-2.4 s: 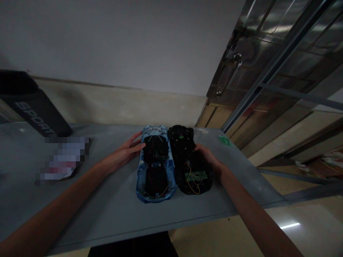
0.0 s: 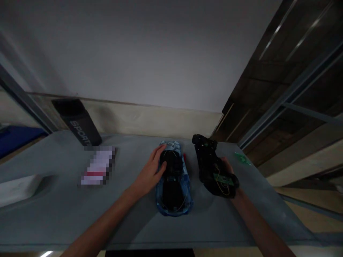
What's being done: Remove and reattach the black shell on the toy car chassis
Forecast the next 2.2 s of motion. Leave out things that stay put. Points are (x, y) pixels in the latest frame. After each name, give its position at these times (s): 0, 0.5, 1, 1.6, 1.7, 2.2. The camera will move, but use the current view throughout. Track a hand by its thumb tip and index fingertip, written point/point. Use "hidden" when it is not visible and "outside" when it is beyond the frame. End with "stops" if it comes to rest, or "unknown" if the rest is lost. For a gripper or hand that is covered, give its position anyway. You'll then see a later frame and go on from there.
blue toy car body shell: (173, 178) (174, 178) (174, 178) (160, 183) (160, 183) (158, 167)
black toy car chassis: (208, 171) (212, 166) (203, 167) (174, 180) (175, 180) (172, 176)
left hand: (166, 160)/(167, 146) (163, 189)/(154, 167) (162, 188)/(159, 167) (160, 188)/(161, 166) (160, 188)/(160, 166) (159, 170)/(159, 160)

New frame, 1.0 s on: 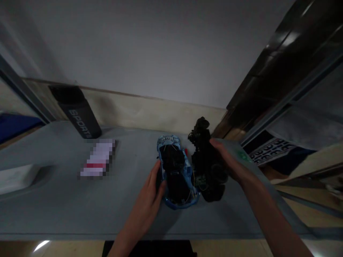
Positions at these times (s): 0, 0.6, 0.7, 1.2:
blue toy car body shell: (176, 172) (162, 177) (162, 177) (160, 161)
black toy car chassis: (207, 162) (176, 174) (177, 174) (174, 171)
left hand: (164, 182)/(161, 161) (162, 181)/(163, 160) (162, 182)/(162, 160) (161, 164)/(160, 154)
right hand: (206, 137)/(195, 140) (161, 156)/(174, 148) (160, 155)/(173, 148) (186, 158)/(183, 143)

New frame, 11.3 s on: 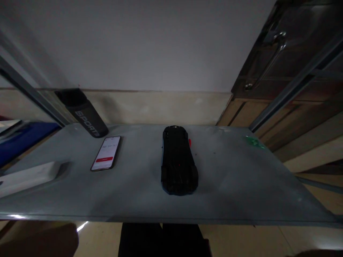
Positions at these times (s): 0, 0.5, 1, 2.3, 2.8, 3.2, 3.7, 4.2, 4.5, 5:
blue toy car body shell: (162, 157) (162, 160) (160, 167) (163, 164) stops
black toy car chassis: (178, 160) (178, 165) (177, 171) (179, 169) stops

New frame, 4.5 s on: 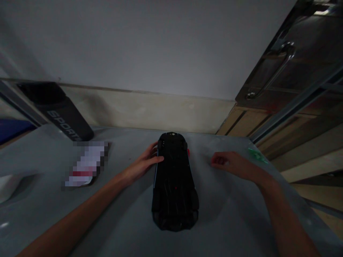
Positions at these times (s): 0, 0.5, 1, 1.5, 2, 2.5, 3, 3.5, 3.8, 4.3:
small red screwdriver: (189, 153) (189, 153) (189, 153) hidden hidden hidden hidden hidden (198, 142) (194, 148)
right hand: (210, 163)/(211, 166) (208, 160)/(208, 162) (207, 159)/(208, 163) (159, 165)/(162, 166) (157, 164)/(159, 165) (158, 162)/(158, 165) (182, 142)/(182, 146) (188, 152)/(185, 152) (199, 141)/(197, 134) (196, 147)/(193, 140)

